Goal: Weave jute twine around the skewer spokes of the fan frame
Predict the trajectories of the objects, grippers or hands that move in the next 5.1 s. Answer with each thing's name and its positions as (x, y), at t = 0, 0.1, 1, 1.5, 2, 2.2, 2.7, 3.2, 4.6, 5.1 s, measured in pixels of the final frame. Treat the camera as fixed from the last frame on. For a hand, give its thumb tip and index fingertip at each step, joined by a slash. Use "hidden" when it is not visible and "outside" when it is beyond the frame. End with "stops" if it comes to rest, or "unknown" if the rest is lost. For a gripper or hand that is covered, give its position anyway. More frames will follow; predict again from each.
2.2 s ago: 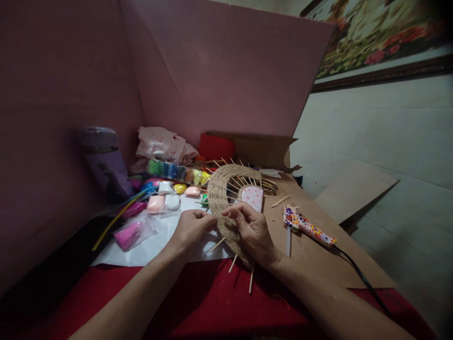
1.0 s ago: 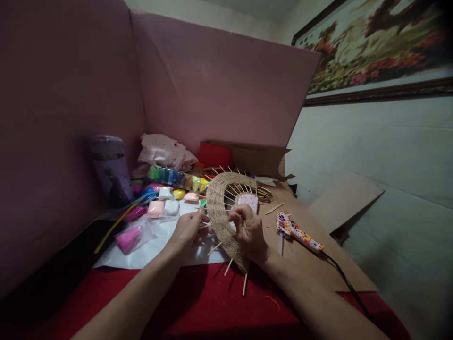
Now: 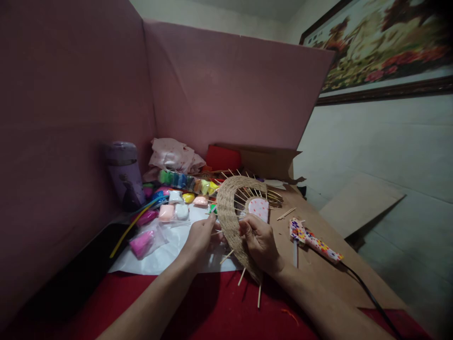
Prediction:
woven jute fan with skewer spokes: (236, 210) (237, 210) (237, 210) (237, 210) (238, 209) (238, 208) (239, 212) (235, 211) (277, 203) (270, 201)
left hand: (222, 208)/(224, 229) (223, 208)/(226, 229) (220, 208)/(224, 229) (211, 202)/(218, 221) (203, 200)/(211, 209) (212, 203)/(218, 206) (215, 203)/(225, 206) (208, 203)/(214, 202) (222, 176)/(222, 180) (230, 175)/(227, 172)
right hand: (242, 222)/(242, 235) (241, 222)/(243, 236) (240, 222)/(243, 236) (241, 221)/(242, 235) (242, 221)/(242, 231) (249, 217)/(246, 228) (264, 205)/(264, 202) (261, 204)/(263, 202) (290, 200)/(284, 199) unknown

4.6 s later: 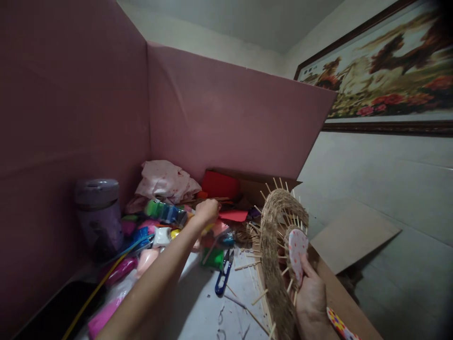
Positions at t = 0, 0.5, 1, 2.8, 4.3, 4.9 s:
woven jute fan with skewer spokes: (282, 253) (274, 252) (265, 250) hidden (280, 227) (280, 228)
thin brown strip: hidden (213, 198) (224, 211) (205, 214) (231, 237) (229, 236)
left hand: (220, 210)/(219, 213) (228, 206)/(225, 202) (218, 200)/(222, 196) (199, 229)/(198, 221) (207, 233)/(204, 230) (204, 230)/(203, 235)

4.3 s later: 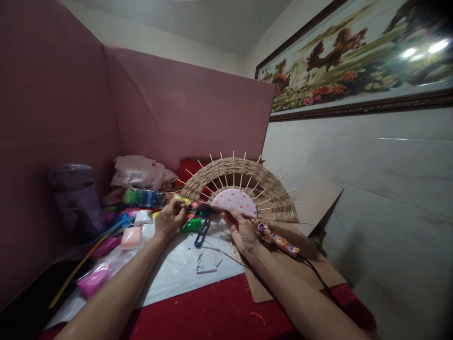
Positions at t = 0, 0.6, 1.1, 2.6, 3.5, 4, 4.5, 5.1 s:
woven jute fan with skewer spokes: (236, 186) (236, 187) (236, 188) (232, 188) (234, 187) (243, 189) (212, 201) (195, 205)
left hand: (183, 208)/(181, 207) (180, 206)/(180, 212) (182, 204)/(183, 211) (180, 177)/(181, 179) (190, 189)/(193, 189) (225, 210)/(229, 216) (185, 194)/(191, 191) (168, 195)/(174, 194)
right hand: (231, 210)/(236, 208) (230, 210)/(236, 208) (230, 210)/(237, 207) (225, 219)/(228, 216) (226, 215)/(230, 210) (227, 217)/(232, 210) (234, 210)/(230, 211) (224, 221)/(218, 225)

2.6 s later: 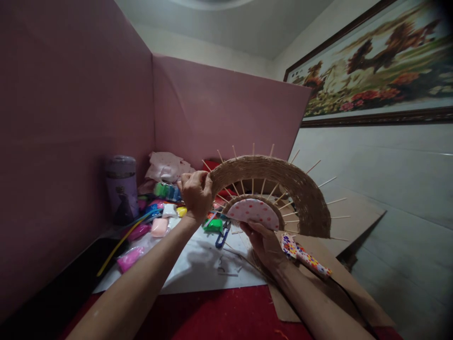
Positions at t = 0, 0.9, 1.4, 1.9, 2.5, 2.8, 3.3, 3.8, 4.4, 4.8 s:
woven jute fan with skewer spokes: (260, 192) (262, 191) (272, 194) (237, 202) (217, 204) (219, 205) stops
left hand: (210, 175)/(210, 177) (219, 188)/(222, 188) (252, 213)/(254, 220) (210, 192)/(217, 190) (194, 191)/(199, 191) (195, 191)/(198, 192) stops
right hand: (250, 223)/(254, 220) (252, 219)/(256, 214) (252, 220)/(257, 214) (259, 215)/(254, 215) (250, 225)/(243, 227) (238, 231)/(237, 244) (239, 238)/(238, 243) (236, 236)/(236, 245) (242, 226)/(239, 228) (243, 226)/(239, 230)

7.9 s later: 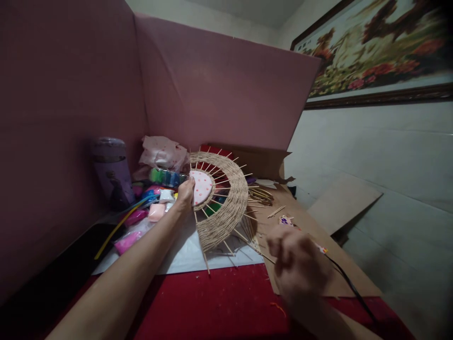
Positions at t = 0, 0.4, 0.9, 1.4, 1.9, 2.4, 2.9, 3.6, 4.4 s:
woven jute fan with skewer spokes: (219, 195) (219, 193) (227, 193) (228, 196) (230, 193) stops
left hand: (196, 178)/(198, 182) (198, 177)/(198, 181) (205, 176)/(208, 182) (225, 192)/(227, 194) (246, 250)/(238, 232) (239, 246)/(230, 228) (234, 242)/(229, 226) (230, 241)/(231, 224) (226, 228)/(226, 232)
right hand: (275, 229)/(264, 227) (237, 221)/(235, 223) (237, 216)/(237, 217) (237, 214)/(239, 218) (238, 215)/(238, 218) (238, 220)/(239, 223) (238, 222)/(240, 224) (237, 222)/(239, 226) (235, 223)/(236, 228)

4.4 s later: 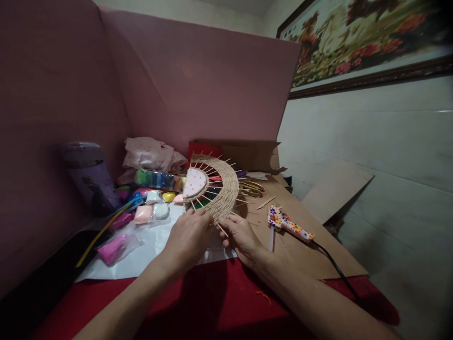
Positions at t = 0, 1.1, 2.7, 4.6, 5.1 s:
floral hot glue gun: (285, 223) (285, 223) (289, 209) (235, 221) (236, 223)
right hand: (218, 219)/(220, 223) (216, 220)/(220, 229) (283, 221)/(287, 224) (228, 234)/(239, 243) (230, 235)/(233, 242)

